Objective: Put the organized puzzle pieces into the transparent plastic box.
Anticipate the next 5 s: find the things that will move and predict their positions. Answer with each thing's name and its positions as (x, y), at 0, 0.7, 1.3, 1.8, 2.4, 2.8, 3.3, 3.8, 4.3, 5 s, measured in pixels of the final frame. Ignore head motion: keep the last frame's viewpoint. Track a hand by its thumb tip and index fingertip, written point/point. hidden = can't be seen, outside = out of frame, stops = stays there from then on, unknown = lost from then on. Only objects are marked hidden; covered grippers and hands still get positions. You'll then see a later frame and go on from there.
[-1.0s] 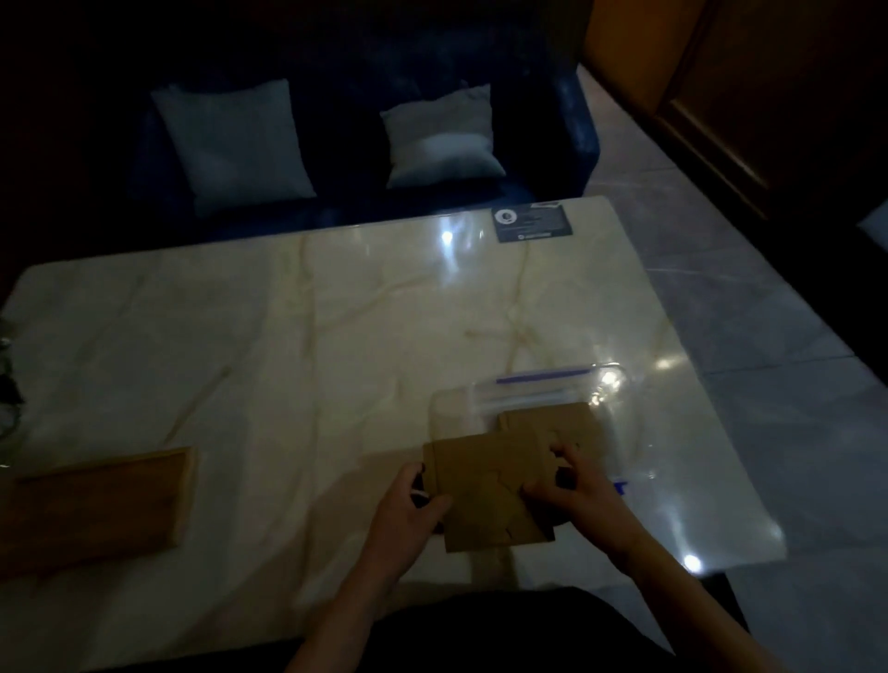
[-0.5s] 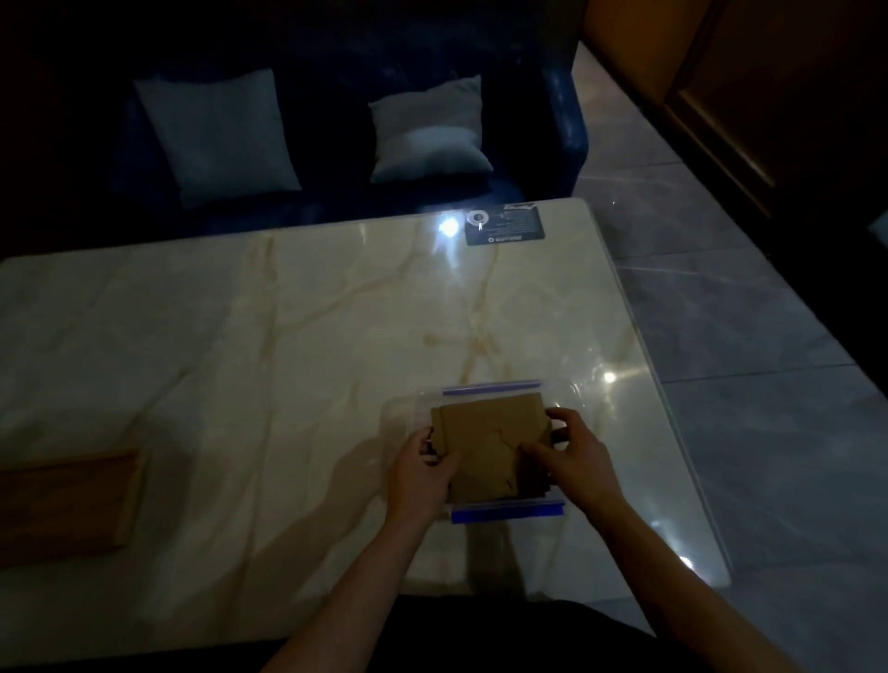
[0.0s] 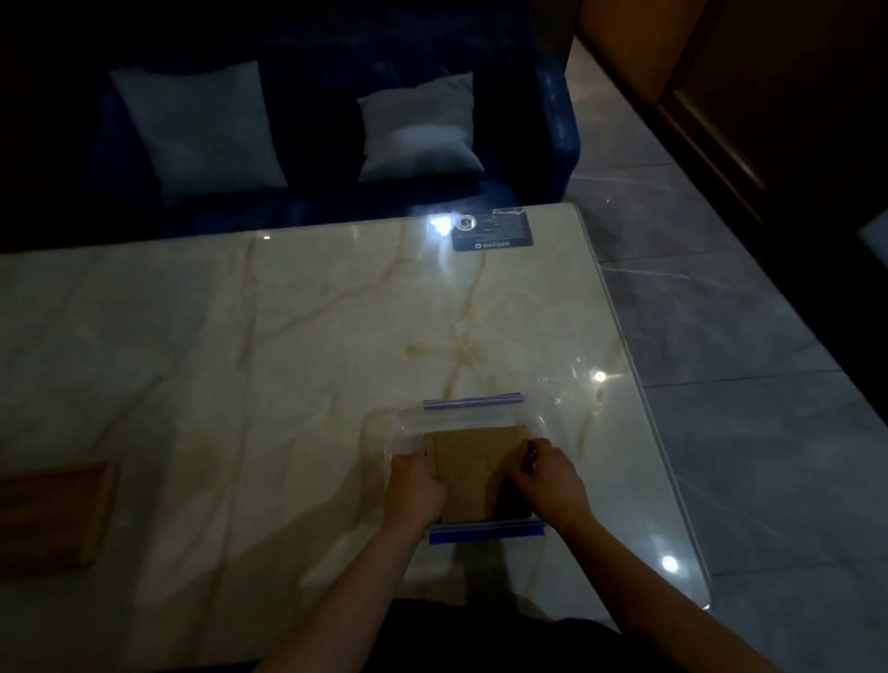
left hand: (442, 475)/(444, 466) (449, 477)/(436, 469) (461, 471)/(452, 455) (471, 458)/(464, 416) (466, 472)/(458, 430) (511, 466)/(504, 420) (513, 477)/(510, 426) (455, 451)/(427, 421) (442, 464)/(442, 454) (446, 468)/(447, 457)
right hand: (506, 462)/(523, 447) (506, 463)/(522, 454) (500, 461)/(505, 461) (482, 524)/(488, 452) (478, 523)/(488, 457) (501, 519)/(537, 445) (501, 520)/(546, 445) (516, 464)/(540, 418) (505, 460)/(502, 451) (506, 460)/(502, 455)

